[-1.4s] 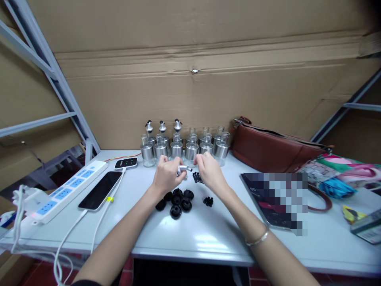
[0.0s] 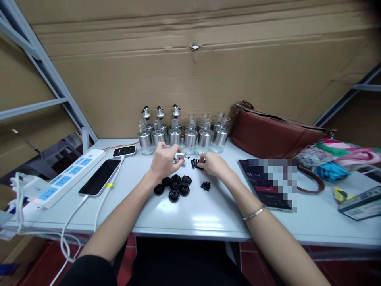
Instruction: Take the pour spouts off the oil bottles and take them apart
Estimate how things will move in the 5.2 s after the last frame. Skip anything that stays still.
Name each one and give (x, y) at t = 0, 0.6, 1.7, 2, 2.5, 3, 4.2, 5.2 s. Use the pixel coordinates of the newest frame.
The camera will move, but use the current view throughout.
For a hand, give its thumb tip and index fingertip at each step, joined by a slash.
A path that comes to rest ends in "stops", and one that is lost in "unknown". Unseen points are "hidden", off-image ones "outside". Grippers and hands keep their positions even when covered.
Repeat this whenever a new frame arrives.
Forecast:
small black nozzle tip: (188, 156) (186, 152) (194, 194) (194, 194) (194, 194) (194, 194) (206, 170) (206, 179)
left hand: (180, 156)/(179, 155) (186, 155)/(176, 157) (186, 155)/(186, 154) (190, 158)/(188, 159) (190, 158)/(187, 159) stops
right hand: (199, 165)/(200, 166) (190, 150)/(190, 153) (188, 153)/(187, 158) (190, 153)/(193, 162) (205, 172)/(206, 178) (203, 179)/(204, 180) (210, 171)/(209, 173) (201, 175)/(207, 179)

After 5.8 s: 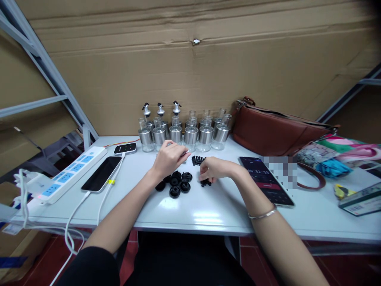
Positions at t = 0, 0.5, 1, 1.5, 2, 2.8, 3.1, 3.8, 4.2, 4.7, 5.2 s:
left hand: (190, 153)/(186, 154) (190, 153)/(186, 154) (190, 154)/(186, 154) (190, 154)/(186, 154) (190, 154)/(186, 154) (190, 154)/(186, 154) (190, 152)/(187, 150) (187, 151)/(189, 144) stops
right hand: (200, 180)/(203, 180) (202, 185)/(208, 179) (204, 189)/(204, 176) (200, 179)/(205, 177) (200, 185)/(202, 182) (202, 176)/(204, 178) (200, 170)/(201, 173) (190, 143)/(188, 148) (192, 144)/(192, 147) (191, 143)/(194, 153) (191, 141)/(193, 154)

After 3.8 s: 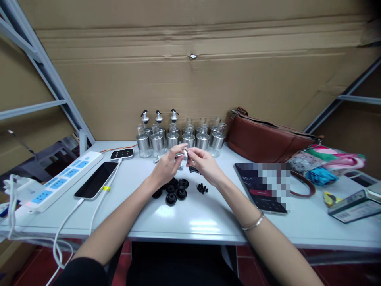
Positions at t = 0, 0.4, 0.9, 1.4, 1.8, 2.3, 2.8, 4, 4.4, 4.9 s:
silver pour spout body: (183, 155) (186, 157) (184, 158) (183, 157) (179, 158) (177, 160) (172, 161) (170, 165) (174, 160) (176, 159)
round black spout stopper: hidden hidden hidden (189, 156) (184, 157) (181, 160) (180, 162) (177, 164) (180, 159) (181, 159)
left hand: (183, 158)/(185, 151) (188, 162)/(190, 152) (188, 162)/(190, 151) (189, 162)/(188, 151) (188, 164)/(186, 154) (183, 169)/(184, 157) (181, 167)/(181, 161) (177, 169)/(176, 165) (183, 166)/(180, 158) (183, 168)/(182, 157)
right hand: (187, 151)/(185, 155) (188, 151)/(189, 154) (188, 150)/(190, 160) (188, 149)/(190, 161) (183, 154)/(188, 161) (181, 161)/(188, 164) (181, 167)/(186, 168) (177, 170)/(173, 167) (182, 162)/(182, 156) (181, 161)/(185, 159)

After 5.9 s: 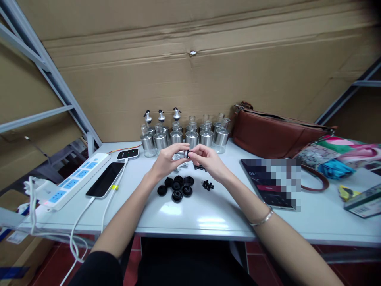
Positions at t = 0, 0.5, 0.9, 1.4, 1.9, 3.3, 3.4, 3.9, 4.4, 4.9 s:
silver pour spout body: (183, 155) (178, 155) (171, 155) (174, 157) (178, 159) (178, 161) (178, 161) hidden hidden hidden
round black spout stopper: (188, 154) (184, 155) (190, 152) (189, 158) (187, 175) stops
left hand: (190, 160)/(189, 150) (185, 163)/(184, 152) (177, 157)/(177, 151) (181, 162)/(179, 152) (182, 160)/(182, 156) (180, 160)/(181, 156) (180, 160)/(181, 155) (179, 158)/(182, 155) (174, 154)/(177, 149) (172, 127)/(164, 113)
right hand: (188, 153)/(192, 155) (188, 160)/(189, 162) (194, 154)/(188, 150) (192, 160)/(186, 156) (192, 172)/(183, 173) (182, 180)/(181, 182) (184, 175)/(181, 176) (187, 177)/(183, 177) (186, 180)/(184, 178) (188, 166)/(187, 167)

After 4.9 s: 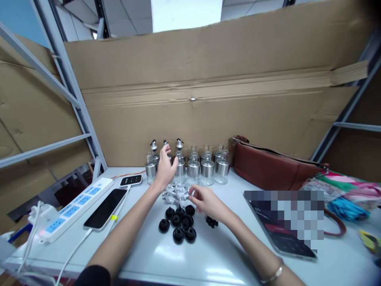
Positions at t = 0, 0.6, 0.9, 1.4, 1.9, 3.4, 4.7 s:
glass oil bottle with steel sleeve: (180, 160) (182, 158) (183, 140) (202, 171) (195, 184) (179, 159) (179, 162)
silver pour spout body: (179, 145) (180, 130) (180, 122) (174, 145) (175, 142) (168, 146) (175, 149)
black spout lever cap: (180, 140) (180, 124) (181, 115) (166, 138) (171, 134) (166, 140) (174, 143)
left hand: (175, 157)/(169, 145) (183, 149)/(181, 138) (184, 125)/(177, 115) (196, 136)/(184, 140) (194, 142)/(185, 150) (179, 146)/(176, 145) (185, 149)/(178, 140)
right hand: (191, 197)/(190, 198) (195, 183)/(195, 177) (200, 176)/(202, 171) (197, 183)/(212, 164) (197, 213)/(190, 195) (210, 168)/(215, 163) (215, 167)/(214, 166)

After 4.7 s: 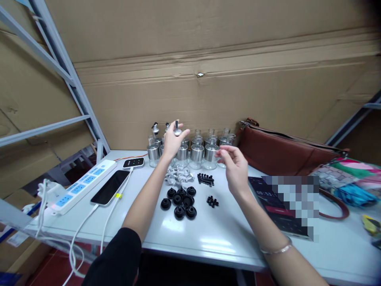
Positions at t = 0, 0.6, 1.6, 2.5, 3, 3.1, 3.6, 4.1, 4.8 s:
silver pour spout body: (177, 131) (196, 174) (196, 180) (187, 172) (187, 171) (187, 171) (189, 168) (192, 169) (193, 171)
black spout lever cap: (177, 125) (200, 166) (201, 170) (216, 184) (217, 185) (218, 184) (216, 181) (214, 181) hidden
left hand: (188, 131)/(181, 121) (201, 177)/(197, 177) (200, 182)/(196, 184) (197, 174)/(187, 173) (199, 176)/(187, 168) (199, 176)/(186, 169) (193, 170)/(190, 170) (191, 172)/(192, 172) (197, 174)/(197, 174)
right hand: (221, 149)/(219, 148) (196, 171)/(197, 162) (197, 171)/(199, 171) (217, 182)/(217, 182) (220, 186)/(218, 187) (220, 184)/(217, 185) (215, 176)/(213, 179) (215, 178)/(214, 186) (195, 170)/(198, 180)

